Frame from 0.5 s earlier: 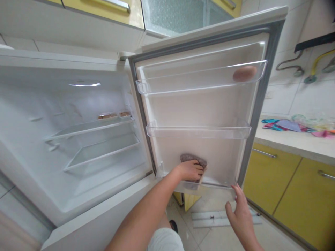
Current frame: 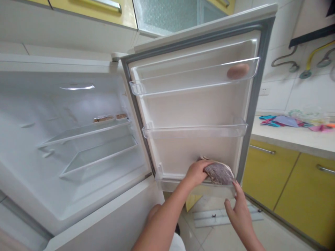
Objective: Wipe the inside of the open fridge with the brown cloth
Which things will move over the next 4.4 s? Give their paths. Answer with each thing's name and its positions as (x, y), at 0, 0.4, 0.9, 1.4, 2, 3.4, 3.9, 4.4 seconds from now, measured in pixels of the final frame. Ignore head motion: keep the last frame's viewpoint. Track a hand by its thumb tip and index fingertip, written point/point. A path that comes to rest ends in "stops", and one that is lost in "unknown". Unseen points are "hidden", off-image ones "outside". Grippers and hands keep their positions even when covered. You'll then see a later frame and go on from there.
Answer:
brown patterned cloth: (218, 172) (194, 161) (247, 192) (214, 189) (187, 187) (224, 183) (175, 193) (209, 192)
left hand: (208, 173)/(214, 163) (191, 159)/(199, 155) (240, 195)/(233, 173) (158, 181)/(160, 175) (157, 181)/(162, 178) (160, 179)/(165, 177) stops
right hand: (227, 198)/(234, 183) (224, 194)/(228, 178) (229, 216)/(233, 195) unknown

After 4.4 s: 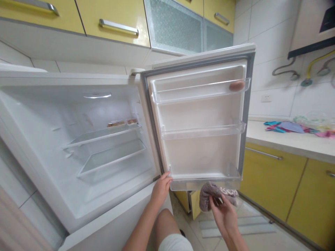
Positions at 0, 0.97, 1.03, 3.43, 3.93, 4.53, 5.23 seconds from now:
brown patterned cloth: (217, 195) (178, 189) (176, 189) hidden (241, 177) (240, 185) (186, 184)

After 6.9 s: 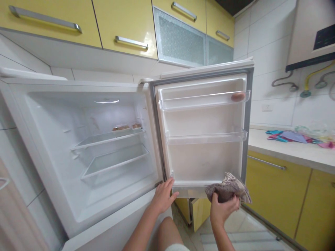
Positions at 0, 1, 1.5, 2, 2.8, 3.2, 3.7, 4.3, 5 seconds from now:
brown patterned cloth: (228, 190) (220, 202) (237, 180) (260, 149) (176, 138) (194, 137) (214, 136) (206, 138) (223, 136)
left hand: (177, 193)/(175, 181) (176, 199)/(176, 182) (175, 200)/(175, 183) (162, 171)/(164, 160) (156, 152)/(153, 140) (153, 157)/(153, 146) (166, 150)/(169, 138) (168, 146)/(174, 136) (166, 146)/(171, 137)
right hand: (217, 193)/(236, 193) (225, 199)/(222, 201) unknown

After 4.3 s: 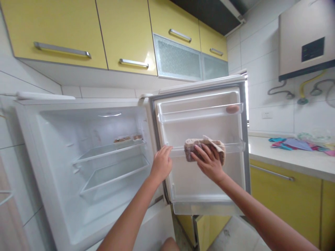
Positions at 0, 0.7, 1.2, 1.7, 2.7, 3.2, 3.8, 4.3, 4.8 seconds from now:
brown patterned cloth: (205, 149) (222, 148) (237, 149) (219, 153) (183, 154) (227, 155) (241, 155) (240, 153) (211, 156)
right hand: (199, 160)/(191, 154) (217, 159)/(209, 154) (236, 158)/(242, 149) (222, 151)/(229, 149) (187, 152)/(187, 152) (231, 150)/(236, 150) (235, 153)/(256, 149) (240, 151)/(253, 149) unknown

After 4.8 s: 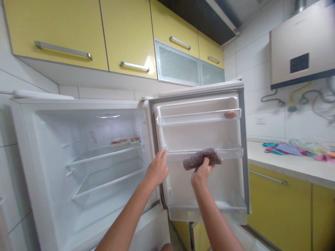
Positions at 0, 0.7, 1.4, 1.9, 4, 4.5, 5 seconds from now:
brown patterned cloth: (210, 159) (172, 162) (171, 160) (174, 164) (178, 160) (206, 156) (237, 152)
left hand: (163, 165)/(168, 151) (161, 165)/(169, 152) (164, 166)/(169, 152) (169, 167)/(169, 151) (169, 153)/(165, 144) (171, 158)/(169, 153) (167, 163)/(167, 152)

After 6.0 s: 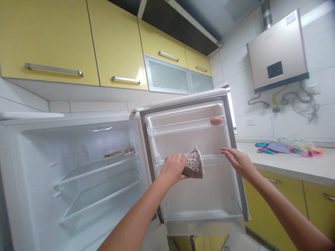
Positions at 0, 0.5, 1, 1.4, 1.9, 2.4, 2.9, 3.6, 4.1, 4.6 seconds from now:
brown patterned cloth: (191, 165) (177, 156) (186, 158) (218, 158) (191, 158) (170, 158) (190, 161) (217, 157) (180, 157) (170, 155)
left hand: (188, 181)/(187, 156) (177, 156)/(178, 155) (185, 160)/(186, 157) (223, 162)/(223, 153) (187, 161)/(190, 156) (165, 160)/(169, 155) (187, 164)/(190, 161) (214, 158)/(209, 153) (180, 159)/(175, 156) (168, 163)/(168, 156)
right hand: (224, 152)/(221, 150) (233, 159)/(225, 152) (235, 169)/(230, 156) (235, 175)/(230, 160) (233, 175)/(229, 162) (231, 172)/(228, 159) (230, 176)/(229, 161) (229, 177)/(232, 160) stops

